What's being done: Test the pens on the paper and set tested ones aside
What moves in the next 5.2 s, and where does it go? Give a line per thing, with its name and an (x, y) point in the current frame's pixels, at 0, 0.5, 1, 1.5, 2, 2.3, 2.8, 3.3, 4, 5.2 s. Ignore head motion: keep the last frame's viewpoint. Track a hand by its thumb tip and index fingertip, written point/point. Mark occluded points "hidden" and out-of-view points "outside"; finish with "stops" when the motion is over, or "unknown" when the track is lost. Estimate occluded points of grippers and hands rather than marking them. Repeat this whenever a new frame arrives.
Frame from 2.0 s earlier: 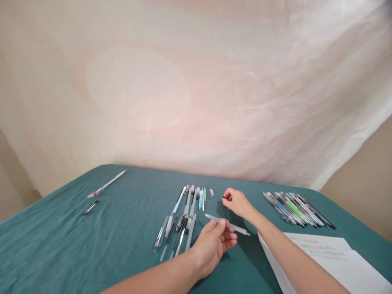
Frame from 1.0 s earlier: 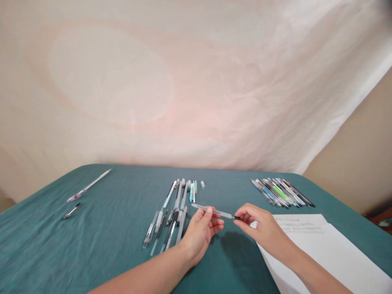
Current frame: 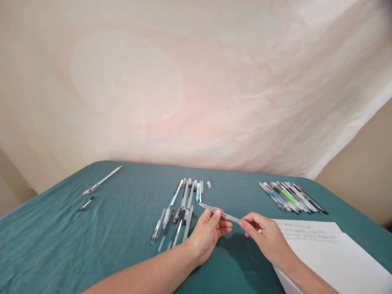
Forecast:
translucent grey pen: (221, 214) (220, 213) (220, 212) (221, 213) (220, 213) (221, 213) (221, 214) (222, 215) (234, 234) (361, 238)
left hand: (221, 210)/(221, 212) (220, 210)/(221, 213) (220, 210)/(221, 212) (220, 211)/(222, 213) (220, 211)/(221, 213) (220, 211)/(222, 213) (220, 212)/(222, 213) (222, 211)/(222, 214) (236, 223)/(238, 234) (256, 249)/(256, 258)
right hand: (240, 221)/(242, 229) (238, 223)/(239, 228) (240, 223)/(240, 228) (241, 221)/(242, 234) (241, 222)/(241, 230) (242, 221)/(242, 232) (241, 222)/(240, 230) (241, 222)/(243, 238) (242, 229)/(230, 213) (349, 236)/(351, 235)

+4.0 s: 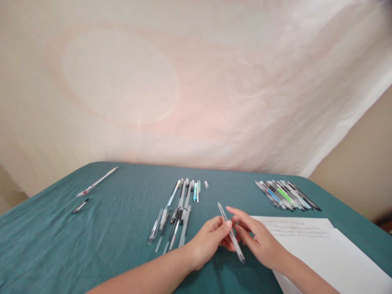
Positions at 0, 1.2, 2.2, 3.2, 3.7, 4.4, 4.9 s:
translucent grey pen: (231, 233) (352, 234) (363, 231) (356, 230) (357, 230) (355, 233) (225, 189)
small black pen end plug: hidden hidden outside (387, 231) (387, 231) (391, 250) hidden
left hand: (232, 221)/(235, 232) (252, 247)/(252, 256) (265, 285)/(271, 259) (265, 286)/(273, 261) (266, 286)/(273, 261) (255, 260)/(262, 249) (231, 221)/(235, 231)
right hand: (238, 227)/(227, 212) (341, 232)/(343, 230) (329, 225)/(329, 230) (331, 229)/(332, 235) (331, 229)/(333, 236) (326, 218)/(318, 217) (217, 191)/(216, 183)

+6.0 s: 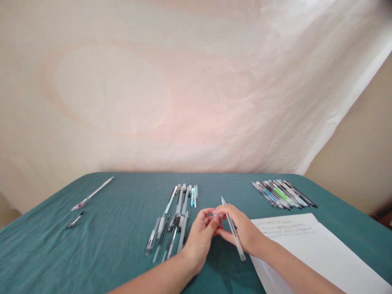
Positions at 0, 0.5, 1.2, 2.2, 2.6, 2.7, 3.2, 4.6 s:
translucent grey pen: (233, 229) (240, 246) (239, 244) (233, 241) (228, 223) (229, 223) (249, 192) (260, 196)
small black pen end plug: hidden (268, 279) (262, 270) (250, 264) (247, 235) (250, 233) hidden hidden
small clear pen cap: (216, 216) (211, 215) (214, 217) (210, 215) (204, 212) (204, 213) (208, 212) hidden
left hand: (218, 216)/(218, 213) (213, 213)/(211, 213) (216, 214)/(215, 215) (215, 213)/(210, 212) (209, 210)/(204, 210) (209, 210)/(204, 210) (210, 211)/(208, 208) (211, 217)/(212, 215)
right hand: (220, 231)/(216, 215) (228, 236)/(225, 236) (225, 232)/(224, 232) (219, 230)/(218, 230) (229, 229)/(227, 228) (232, 229)/(229, 227) (260, 198)/(261, 202) (203, 199)/(194, 196)

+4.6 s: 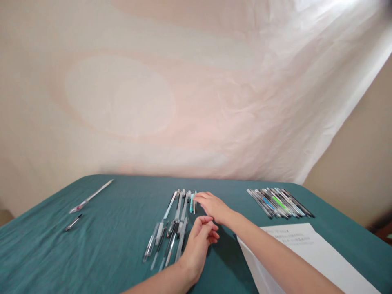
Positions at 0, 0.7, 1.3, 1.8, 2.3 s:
turquoise and white pen barrel: (192, 203) (199, 206) (203, 208) (207, 211) (209, 214)
thin white pen refill: (194, 203) (199, 202) (203, 201) (209, 210) (209, 210)
pale mint pen cap: (196, 195) (198, 194) (202, 196) (212, 207) (213, 205)
left hand: (212, 223)/(212, 222) (212, 224)/(212, 222) (212, 222)/(213, 223) (212, 221)/(213, 223) (218, 230)/(217, 222)
right hand: (203, 205)/(194, 201) (202, 205)/(193, 202) (205, 215)/(198, 207) (217, 214)/(208, 204) (213, 204)/(212, 198)

